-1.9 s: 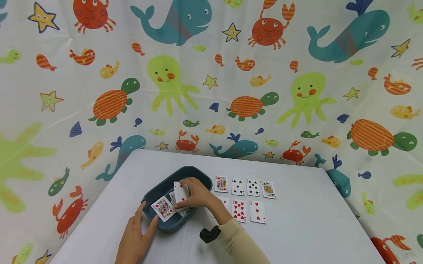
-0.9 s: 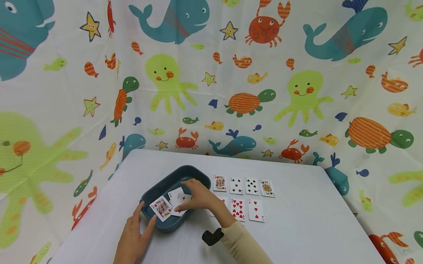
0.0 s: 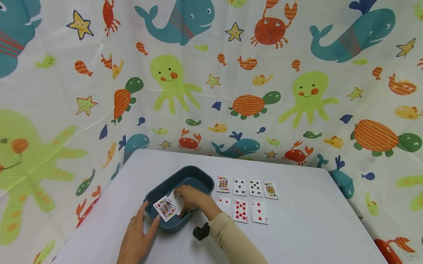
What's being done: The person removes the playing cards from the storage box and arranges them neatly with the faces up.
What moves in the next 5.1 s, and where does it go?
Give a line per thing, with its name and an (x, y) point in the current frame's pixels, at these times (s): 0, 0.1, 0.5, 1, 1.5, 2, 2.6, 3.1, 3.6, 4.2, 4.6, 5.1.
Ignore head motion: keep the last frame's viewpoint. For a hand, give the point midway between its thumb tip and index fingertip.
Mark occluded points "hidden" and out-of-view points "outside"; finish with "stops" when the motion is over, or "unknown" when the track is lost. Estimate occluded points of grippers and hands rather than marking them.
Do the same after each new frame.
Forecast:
two of diamonds card: (177, 202) (178, 201) (177, 201) (177, 200) (175, 196) (184, 189) (201, 189) (224, 195) (252, 205) (271, 209) stops
right hand: (172, 206) (172, 204) (171, 206) (172, 205) (170, 198) (178, 189) (195, 190) (219, 195) (245, 204) (266, 209) (267, 212) (268, 212)

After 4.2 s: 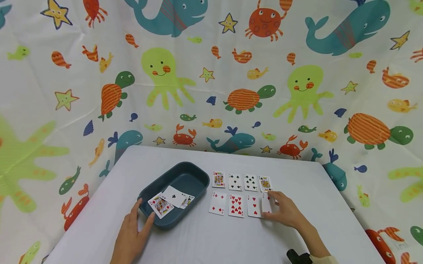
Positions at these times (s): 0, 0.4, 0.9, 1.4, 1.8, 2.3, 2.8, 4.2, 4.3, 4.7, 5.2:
two of diamonds card: (266, 205) (267, 206) (269, 206) (273, 210) stops
right hand: (261, 204) (263, 207) (264, 207) (252, 198) (230, 194) (206, 191) (187, 192) (168, 197) (168, 197) (166, 200) (165, 200)

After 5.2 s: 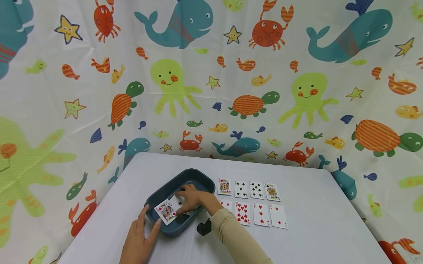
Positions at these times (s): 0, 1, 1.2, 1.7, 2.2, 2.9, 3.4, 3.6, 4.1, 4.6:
ace of clubs card: (176, 202) (183, 203) (183, 202) (181, 196) (191, 195) (218, 213) (226, 235) (224, 240) stops
right hand: (171, 206) (177, 205) (177, 205) (174, 199) (183, 197) (209, 215) (217, 235) (215, 240) stops

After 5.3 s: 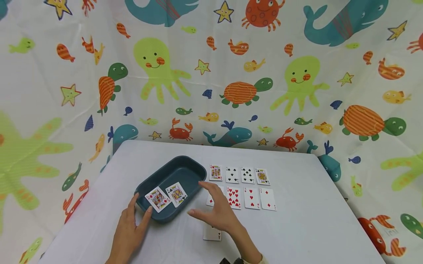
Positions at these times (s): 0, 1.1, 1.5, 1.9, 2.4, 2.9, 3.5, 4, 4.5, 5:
queen of diamonds card: (158, 199) (158, 200) (157, 199) (156, 199) (156, 200) (157, 201) (157, 201) (157, 200) (158, 196) (163, 192)
right hand: (189, 198) (150, 203) (149, 201) (150, 202) (150, 202) (153, 202) (151, 203) (151, 201) (151, 198) (158, 194)

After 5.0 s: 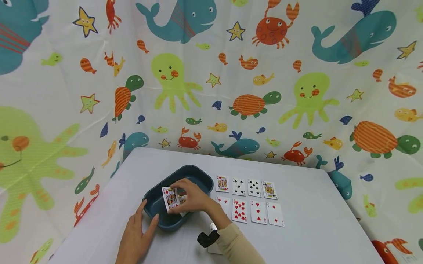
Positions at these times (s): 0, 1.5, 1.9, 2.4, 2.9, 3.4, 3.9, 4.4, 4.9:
queen of diamonds card: (171, 199) (251, 235) (257, 240) (258, 248) (259, 246) (279, 258) stops
black king playing card: (182, 198) (182, 198) (182, 198) (182, 198) (182, 198) (182, 198) (182, 198) (185, 207) (183, 207)
right hand: (165, 200) (227, 230) (236, 239) (238, 247) (235, 239) (207, 216) (183, 205) (175, 205) (173, 209)

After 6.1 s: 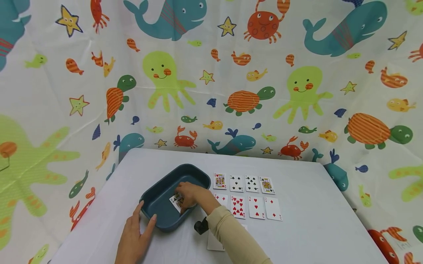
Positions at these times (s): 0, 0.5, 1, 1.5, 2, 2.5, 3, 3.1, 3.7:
black king playing card: (178, 202) (179, 201) (177, 196) (180, 191) (183, 194) (177, 200) stops
right hand: (172, 205) (173, 204) (170, 200) (173, 193) (183, 192) (181, 194) (176, 196) (175, 196) (171, 198)

